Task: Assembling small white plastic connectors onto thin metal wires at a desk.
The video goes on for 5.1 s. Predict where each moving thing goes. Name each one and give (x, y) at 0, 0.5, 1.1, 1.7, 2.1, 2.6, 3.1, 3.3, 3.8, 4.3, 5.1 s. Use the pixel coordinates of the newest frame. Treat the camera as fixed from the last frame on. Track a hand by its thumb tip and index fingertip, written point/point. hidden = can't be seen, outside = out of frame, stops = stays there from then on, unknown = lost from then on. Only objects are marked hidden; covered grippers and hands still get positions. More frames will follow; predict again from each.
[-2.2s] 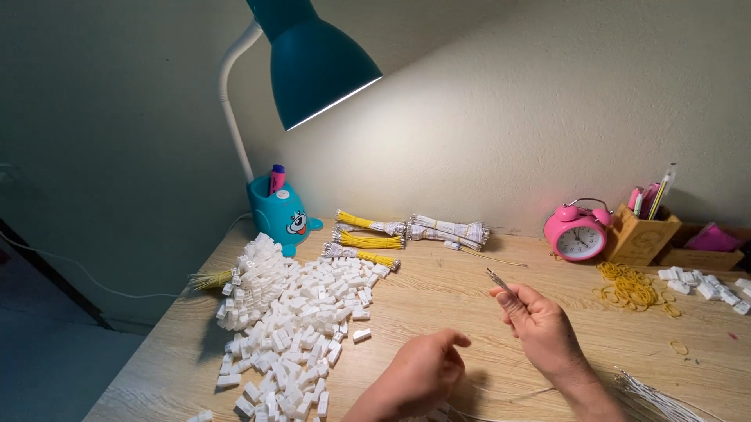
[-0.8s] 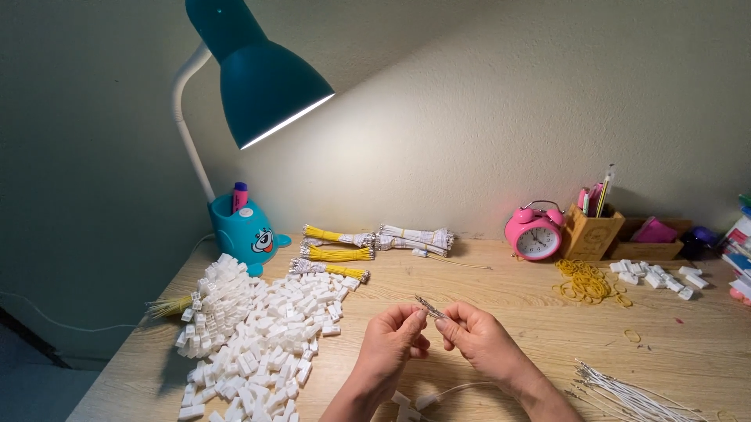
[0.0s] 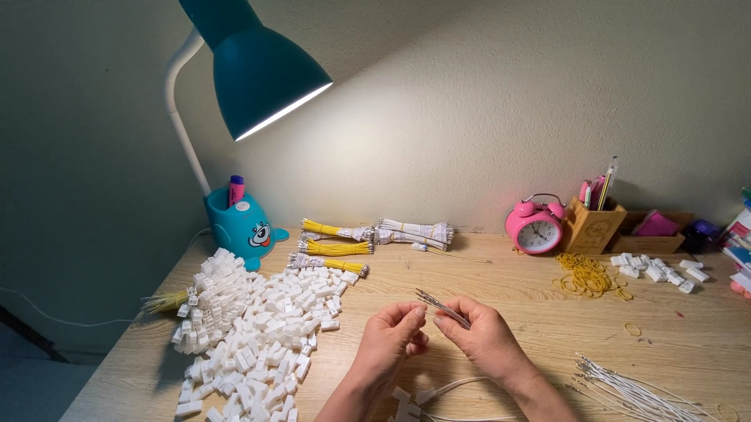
bunch of thin white wires with metal tips: (441, 306) (451, 301) (449, 306) (450, 305) (447, 308) (443, 309) (439, 310) (439, 310) (436, 311) (477, 273) (440, 287)
small white plastic connector: hidden (413, 314) (416, 313) (416, 315) (419, 314) (419, 317) (420, 317) (423, 318) (418, 319) (413, 382) (395, 404)
left hand: (423, 309)/(426, 309) (418, 319)/(412, 293) (409, 306)/(414, 296) (414, 315)/(408, 291) (419, 321)/(412, 293) (421, 321)/(414, 293) (417, 316)/(414, 293) (420, 317)/(416, 293) (421, 317)/(417, 294) (418, 364)/(425, 341) (360, 279)/(346, 277)
right hand: (435, 317)/(434, 319) (448, 309)/(450, 322) (447, 315)/(463, 332) (447, 316)/(459, 331) (447, 319)/(455, 333) (442, 317)/(451, 334) (440, 321)/(441, 331) (439, 321)/(442, 334) (436, 322)/(432, 324) (474, 290)/(465, 293) (449, 304)/(454, 321)

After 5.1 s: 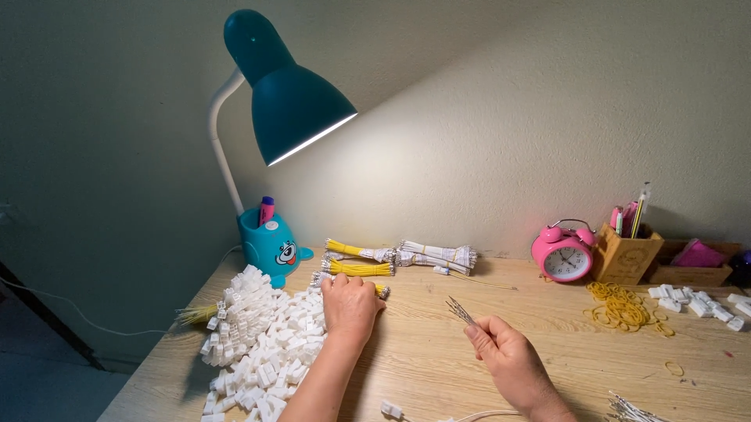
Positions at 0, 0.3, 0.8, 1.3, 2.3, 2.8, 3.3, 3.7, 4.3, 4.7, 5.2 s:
bunch of thin white wires with metal tips: (461, 312) (460, 312) (450, 321) (446, 337) (457, 320) (470, 327) (469, 329) (470, 331) (468, 331) (463, 332) (457, 338)
small white plastic connector: hidden hidden (404, 327) (434, 337) (437, 355) (436, 342) (431, 339) (432, 338) (437, 344) stops
left hand: (381, 300)/(367, 298) (374, 302)/(377, 308) (405, 331)/(409, 310) (430, 335)/(429, 329) (428, 334)/(437, 340) (434, 347)/(434, 331) (430, 341)/(433, 324) (429, 341)/(431, 322) (431, 343)/(429, 326) (432, 344)/(430, 328) (437, 347)/(433, 335)
right hand: (471, 330)/(476, 348) (470, 330)/(474, 348) (459, 337)/(462, 351) (452, 349)/(453, 362) (460, 337)/(456, 342) (463, 338)/(467, 353) (460, 339)/(466, 354) (463, 340)/(475, 359) (464, 347)/(469, 358) (461, 345)/(463, 358) (454, 349)/(460, 364)

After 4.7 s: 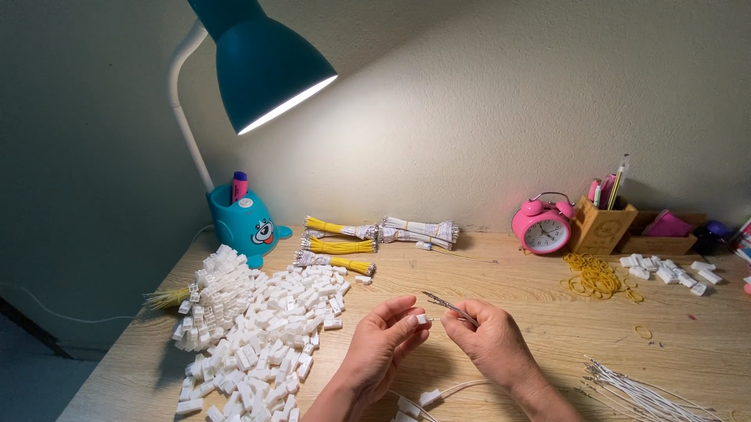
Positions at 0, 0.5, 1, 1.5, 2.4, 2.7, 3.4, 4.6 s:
bunch of thin white wires with metal tips: (448, 306) (442, 312) (442, 312) (442, 315) (476, 270) (444, 284) (445, 286) (448, 303)
small white plastic connector: (421, 319) (424, 322) (421, 316) (423, 319) hidden hidden (371, 385) hidden
small white plastic connector: (363, 279) (363, 279) (363, 279) (363, 279) (363, 279) (363, 279) hidden (413, 315)
left hand: (418, 319)/(416, 303) (422, 321)/(419, 309) (418, 315)/(414, 304) (419, 318)/(416, 307) (438, 393)/(446, 388) (434, 361)/(439, 364) (354, 297)/(359, 304) (416, 316)/(417, 299)
right hand: (447, 319)/(448, 331) (439, 323)/(445, 337) (434, 320)/(431, 325) (434, 322)/(433, 331) (477, 284)/(469, 291) (455, 299)/(455, 310) (455, 300)/(454, 310) (442, 313)/(436, 321)

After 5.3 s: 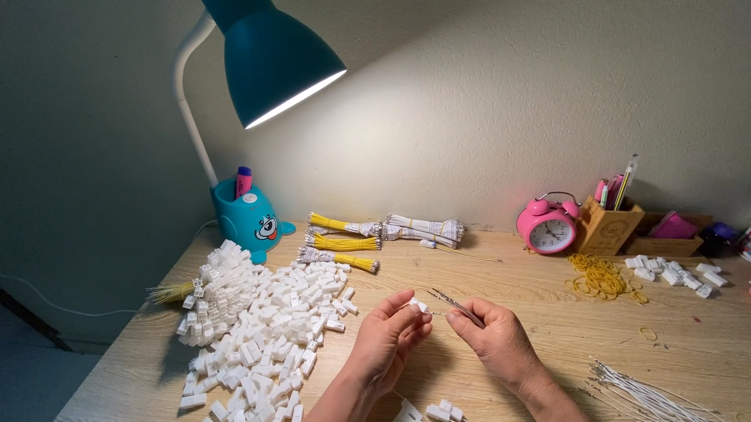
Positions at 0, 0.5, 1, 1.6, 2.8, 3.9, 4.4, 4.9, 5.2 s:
bunch of thin white wires with metal tips: (455, 305) (454, 304) (453, 307) (453, 305) (484, 273) (462, 294) (440, 307) (458, 301) (458, 302)
small white plastic connector: (419, 306) (422, 308) (429, 311) (432, 311) (443, 412) (434, 396) stops
left hand: (421, 307)/(412, 294) (423, 311)/(417, 297) (422, 308)/(419, 299) (425, 310)/(422, 303) (432, 398)/(440, 398) (427, 304)/(427, 290) (424, 307)/(427, 307) (420, 312)/(421, 296) (421, 314)/(425, 301)
right hand: (450, 316)/(448, 325) (451, 316)/(452, 325) (452, 317)/(451, 324) (450, 316)/(449, 326) (479, 288)/(469, 292) (454, 312)/(452, 311) (445, 321)/(441, 328) (456, 310)/(457, 325) (456, 310)/(468, 330)

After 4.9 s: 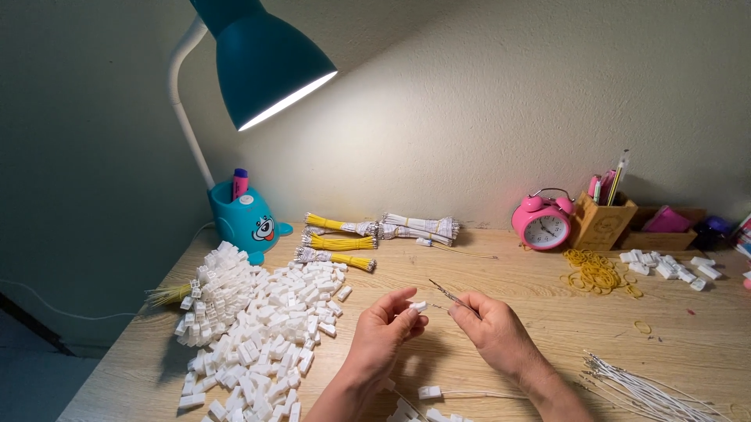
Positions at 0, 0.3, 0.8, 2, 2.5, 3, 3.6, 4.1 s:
bunch of thin white wires with metal tips: (453, 298) (453, 299) (448, 305) (446, 306) (446, 309) (441, 314) (463, 273) (436, 293)
small white plastic connector: (419, 306) (417, 307) (418, 308) (417, 311) (424, 312) (425, 315) (416, 342) (409, 365)
left hand: (416, 310)/(417, 293) (416, 312)/(421, 298) (417, 313)/(421, 300) (416, 314)/(422, 306) (423, 317)/(427, 309) (428, 319)/(430, 314) (422, 366)/(421, 348) (335, 301)/(343, 304)
right hand: (450, 307)/(452, 321) (450, 307)/(463, 326) (449, 313)/(454, 326) (447, 316)/(450, 315) (446, 317)/(446, 319) (443, 319)/(442, 320) (469, 290)/(468, 291) (445, 309)/(446, 318)

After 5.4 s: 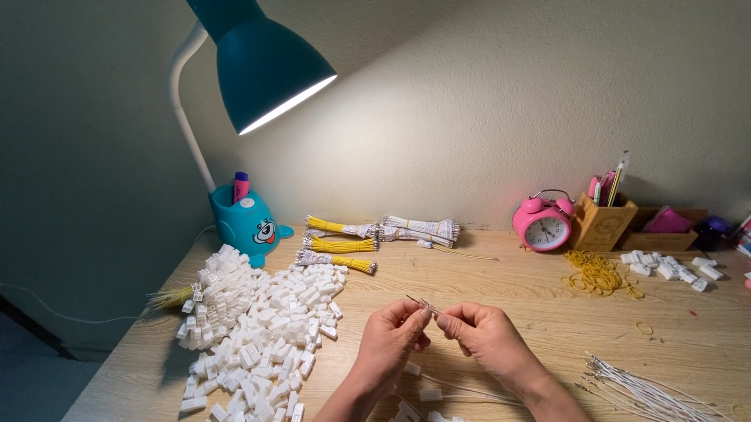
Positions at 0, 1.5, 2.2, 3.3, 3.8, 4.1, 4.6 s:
bunch of thin white wires with metal tips: (427, 307) (452, 312) (452, 312) (450, 316) (446, 316) (443, 306) (444, 291)
small white plastic connector: hidden (419, 312) (419, 312) (423, 316) (425, 317) (427, 334) (416, 383)
left hand: (430, 311)/(431, 317) (422, 317)/(419, 291) (418, 314)/(414, 291) (424, 321)/(419, 295) (425, 322)/(415, 292) (424, 335)/(426, 308) (349, 311)/(353, 308)
right hand: (438, 319)/(436, 327) (446, 316)/(448, 323) (447, 318)/(448, 324) (445, 320)/(445, 325) (442, 321)/(443, 324) (447, 316)/(448, 327) (454, 306)/(450, 309)

